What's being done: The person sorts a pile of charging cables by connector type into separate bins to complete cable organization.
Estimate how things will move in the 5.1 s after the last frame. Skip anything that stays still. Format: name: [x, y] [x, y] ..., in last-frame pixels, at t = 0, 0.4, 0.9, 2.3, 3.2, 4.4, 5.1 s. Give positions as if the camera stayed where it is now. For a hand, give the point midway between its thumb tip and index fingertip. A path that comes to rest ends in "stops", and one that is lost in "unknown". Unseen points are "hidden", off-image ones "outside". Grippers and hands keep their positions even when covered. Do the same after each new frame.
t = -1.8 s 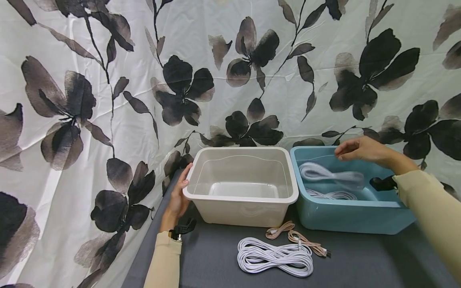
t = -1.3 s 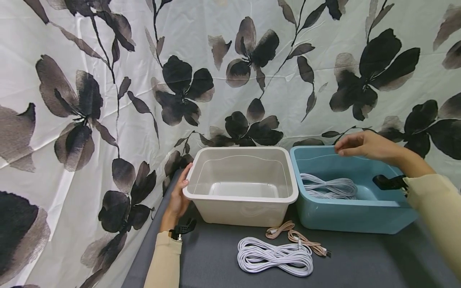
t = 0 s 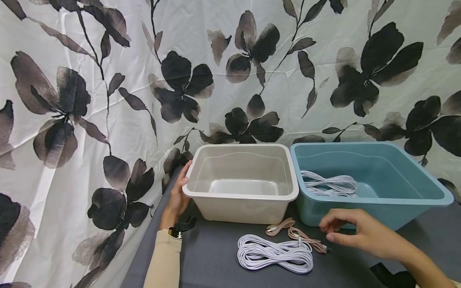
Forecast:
rose gold cable: [308, 240] [308, 240] [307, 241] [307, 239] [309, 233] [306, 221] [306, 192]
right hand: [330, 232] [321, 239] [315, 239] [313, 243] [315, 234] [313, 222] [314, 193]

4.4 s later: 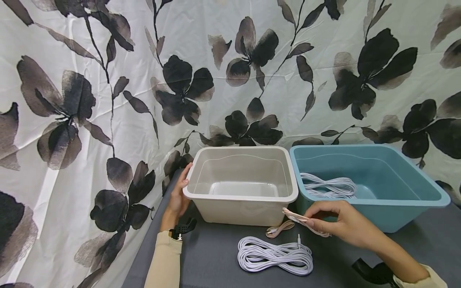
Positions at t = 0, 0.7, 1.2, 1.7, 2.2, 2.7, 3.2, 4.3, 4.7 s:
rose gold cable: [305, 222] [306, 193] [296, 176] [280, 165] [268, 158] [263, 151] [257, 150] [244, 194] [244, 194]
right hand: [312, 222] [314, 193] [303, 178] [287, 166] [273, 158] [267, 151] [261, 149] [255, 151] [261, 150]

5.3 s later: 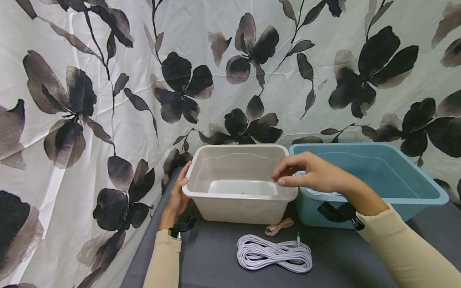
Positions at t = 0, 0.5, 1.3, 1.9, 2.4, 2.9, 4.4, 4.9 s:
coiled white cable: [274, 251] [274, 251] [274, 251] [274, 253] [275, 253] [275, 251] [277, 237] [282, 233]
right hand: [283, 182] [295, 228] [281, 246] [280, 261] [281, 263] [281, 258] [285, 240] [290, 236]

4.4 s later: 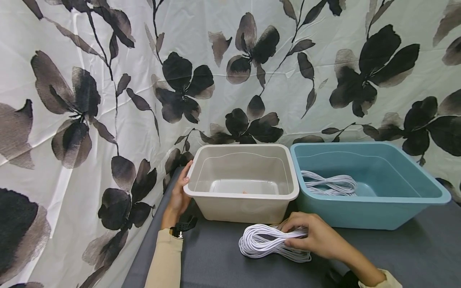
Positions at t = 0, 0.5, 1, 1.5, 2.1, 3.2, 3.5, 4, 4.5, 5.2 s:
coiled white cable: [279, 237] [284, 233] [285, 228] [301, 201] [321, 169] [328, 148] [330, 144] [329, 144] [329, 146] [328, 182]
right hand: [287, 239] [291, 235] [294, 232] [312, 205] [331, 172] [337, 149] [336, 144] [335, 145] [335, 147] [340, 142]

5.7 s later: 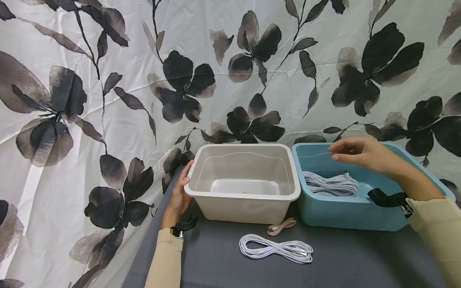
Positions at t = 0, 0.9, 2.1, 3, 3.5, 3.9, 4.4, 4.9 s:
coiled white cable: [276, 248] [276, 248] [277, 245] [278, 240] [282, 232] [286, 228] [295, 221] [303, 221]
right hand: [336, 154] [291, 232] [281, 249] [283, 244] [286, 237] [290, 232] [301, 225] [309, 225]

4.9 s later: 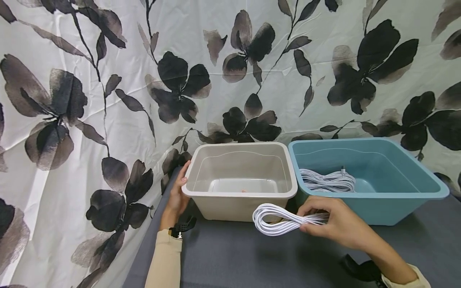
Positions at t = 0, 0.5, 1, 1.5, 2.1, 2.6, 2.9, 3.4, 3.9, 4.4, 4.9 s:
coiled white cable: [298, 221] [316, 193] [331, 165] [334, 153] [334, 147] [335, 153] [335, 152] [329, 176] stops
right hand: [305, 225] [323, 197] [338, 166] [340, 153] [340, 147] [341, 152] [340, 152] [337, 142] [329, 149] [316, 207] [292, 230]

